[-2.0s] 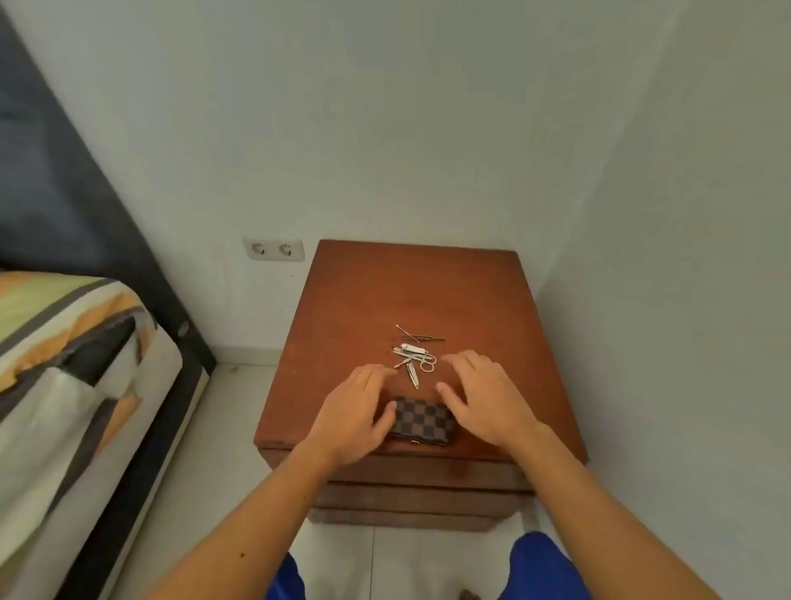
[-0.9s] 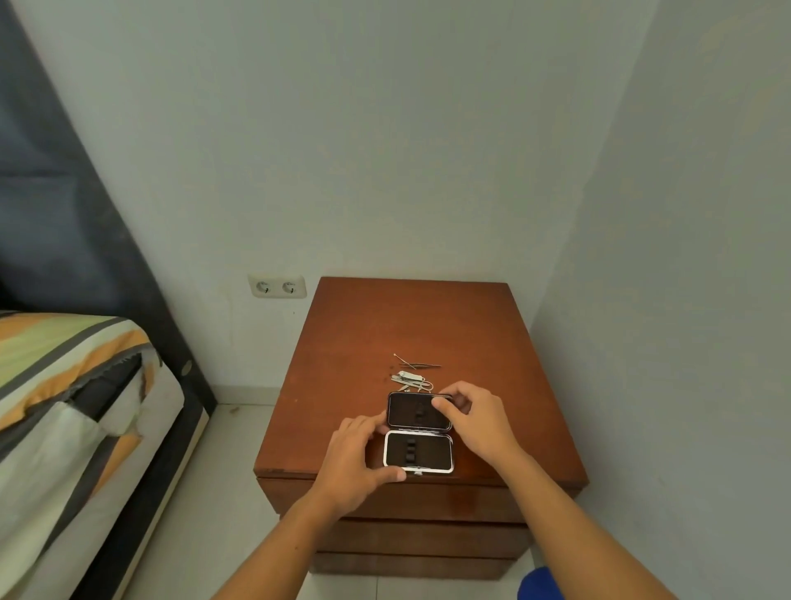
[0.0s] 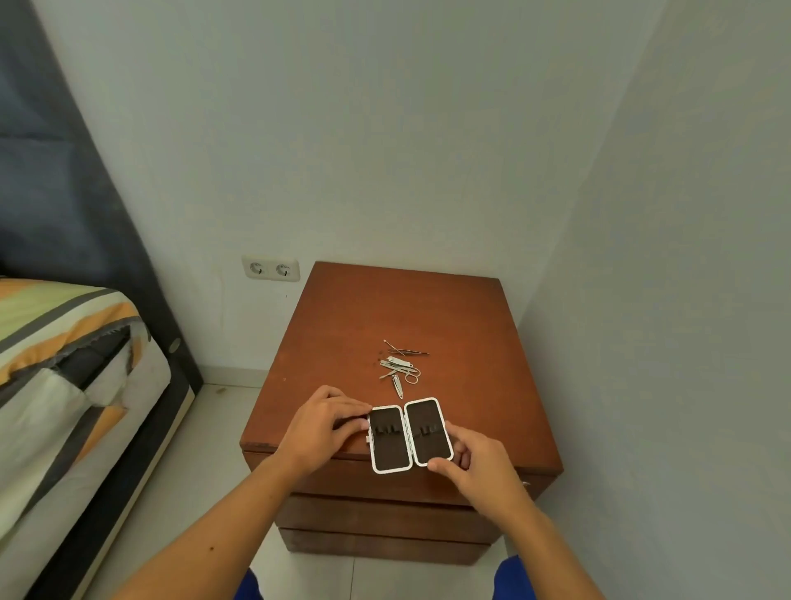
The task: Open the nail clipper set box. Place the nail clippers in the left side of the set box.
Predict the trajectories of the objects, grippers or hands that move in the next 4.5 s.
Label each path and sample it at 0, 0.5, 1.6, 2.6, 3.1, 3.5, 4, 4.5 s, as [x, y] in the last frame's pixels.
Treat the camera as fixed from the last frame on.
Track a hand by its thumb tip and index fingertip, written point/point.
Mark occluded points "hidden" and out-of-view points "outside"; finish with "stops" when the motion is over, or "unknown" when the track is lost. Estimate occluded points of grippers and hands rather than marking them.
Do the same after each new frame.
small silver nail clipper: [397, 386] [397, 386] [397, 384] [413, 410] [411, 403] [386, 399] [384, 413] [381, 420]
left hand: [367, 421]/[371, 403] [363, 408]/[368, 393] [377, 439]/[369, 389] stops
right hand: [429, 459]/[430, 419] [412, 455]/[431, 425] [396, 391]/[395, 376] [410, 414]/[416, 400] [412, 403]/[416, 393] [389, 398]/[392, 390] [385, 430]/[387, 404] [390, 409]/[392, 392]

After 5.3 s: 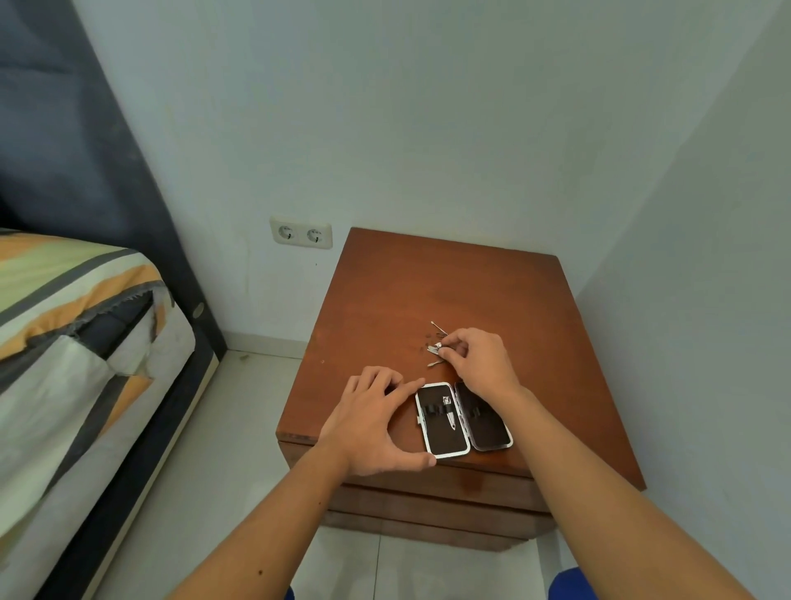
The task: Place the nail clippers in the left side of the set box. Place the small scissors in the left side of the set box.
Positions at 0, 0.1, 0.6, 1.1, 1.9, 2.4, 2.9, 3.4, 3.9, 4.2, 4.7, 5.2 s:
slanted silver nail clipper: [442, 346] [442, 347] [452, 365] [435, 378] [429, 402] [429, 409] stops
small silver scissors: [461, 363] [461, 363] [461, 363] [461, 363] [461, 363] [461, 363] [461, 363] [461, 363] [471, 361] [482, 358] [482, 427] [470, 443]
right hand: [441, 349]/[441, 346] [441, 350]/[443, 348] [457, 358]/[447, 345] [431, 375]/[433, 362] [424, 415]/[423, 387] [429, 423]/[426, 391] [427, 421]/[425, 389] [468, 369]/[470, 357] [468, 370]/[477, 357] [486, 361]/[492, 353] [487, 422]/[493, 429] [457, 461]/[467, 430]

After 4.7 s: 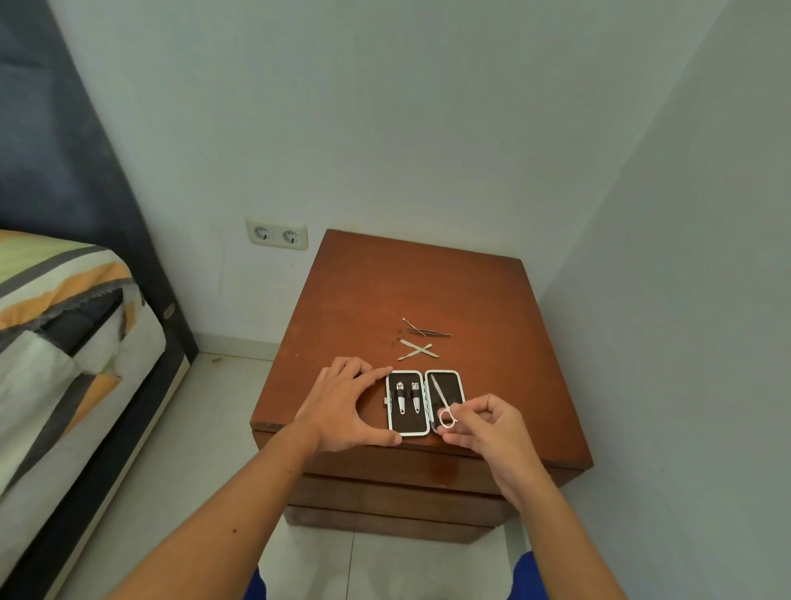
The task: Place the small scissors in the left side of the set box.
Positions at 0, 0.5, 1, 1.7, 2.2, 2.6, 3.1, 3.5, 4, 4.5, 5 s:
small silver scissors: [444, 406] [433, 419] [425, 426] [419, 429] [416, 426] [412, 415] [412, 410] stops
right hand: [451, 407]/[457, 414] [424, 444]/[433, 415] [413, 450]/[421, 423] [415, 451]/[416, 429] [413, 446]/[412, 425] [410, 435]/[410, 414] [409, 421]/[411, 389] [401, 413]/[403, 366] [401, 406]/[398, 366] [413, 406]/[414, 380] [432, 356]/[431, 355]

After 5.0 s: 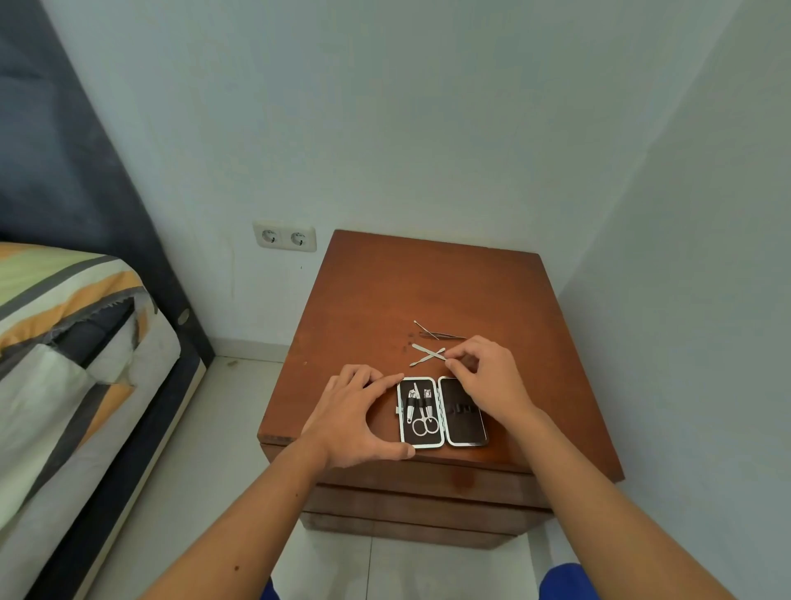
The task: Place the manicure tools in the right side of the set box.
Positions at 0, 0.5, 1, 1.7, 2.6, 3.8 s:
metal tweezers: [447, 336] [443, 336] [456, 327] [465, 378] [459, 409] [462, 418]
right hand: [446, 362]/[444, 360] [451, 337]/[448, 335] [473, 329]/[472, 319] [474, 356]/[472, 349] [456, 383]/[449, 372] [428, 349]/[426, 350]

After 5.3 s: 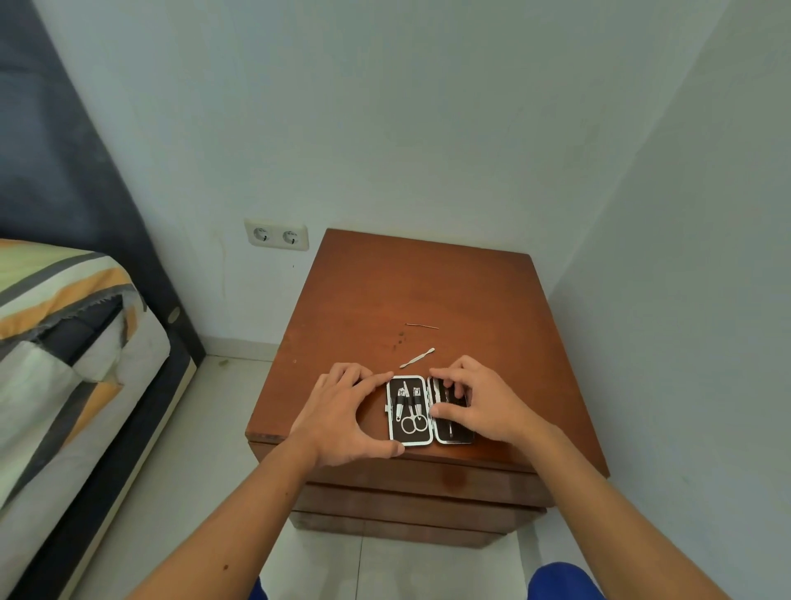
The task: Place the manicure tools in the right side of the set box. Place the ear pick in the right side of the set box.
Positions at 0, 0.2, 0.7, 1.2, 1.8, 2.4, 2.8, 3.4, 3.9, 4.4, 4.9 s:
flat metal nail file: [436, 396] [437, 401] [437, 409] stops
slim metal cuticle pusher: [418, 358] [418, 358] [418, 358] [419, 357] [419, 358] [453, 358] [461, 380] [456, 381] [460, 397] [464, 409] [463, 410]
right hand: [429, 405]/[427, 367] [434, 420]/[430, 371] [436, 435]/[434, 388] [410, 351]/[436, 343] [410, 353]/[438, 346] [453, 356]/[457, 336] [461, 378]/[461, 358] [456, 390]/[448, 358] [460, 399]/[451, 371] [465, 432]/[457, 387] [438, 332]/[436, 326]

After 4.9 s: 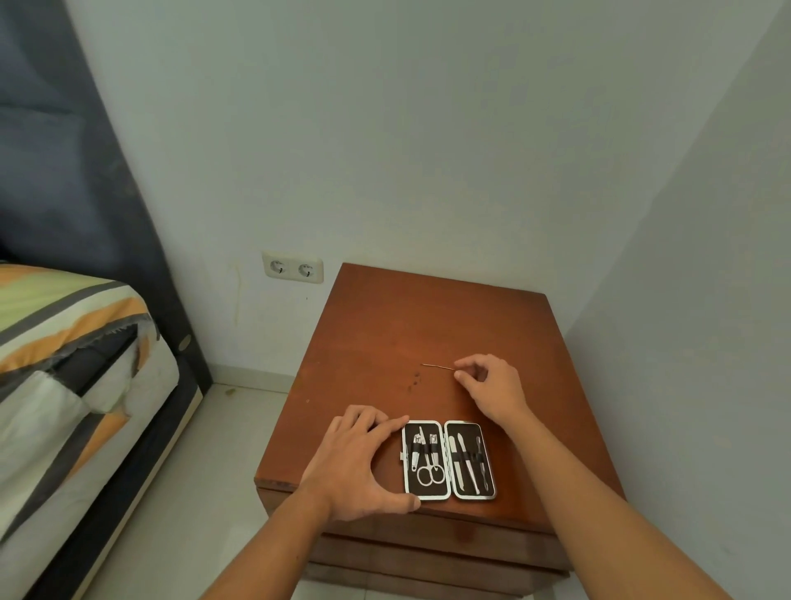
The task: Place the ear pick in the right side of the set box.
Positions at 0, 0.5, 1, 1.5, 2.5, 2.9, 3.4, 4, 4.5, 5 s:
thin metal ear pick: [438, 366] [437, 369] [469, 397] [479, 427] [476, 428] [475, 437] [471, 444] [474, 455] stops
right hand: [455, 374]/[453, 368] [456, 368]/[452, 373] [491, 394]/[486, 403] [503, 416]/[496, 416] [479, 411]/[478, 401] [473, 424]/[471, 413] [473, 463]/[462, 408] [475, 470]/[467, 437] [479, 477]/[472, 431] [479, 479]/[477, 422]

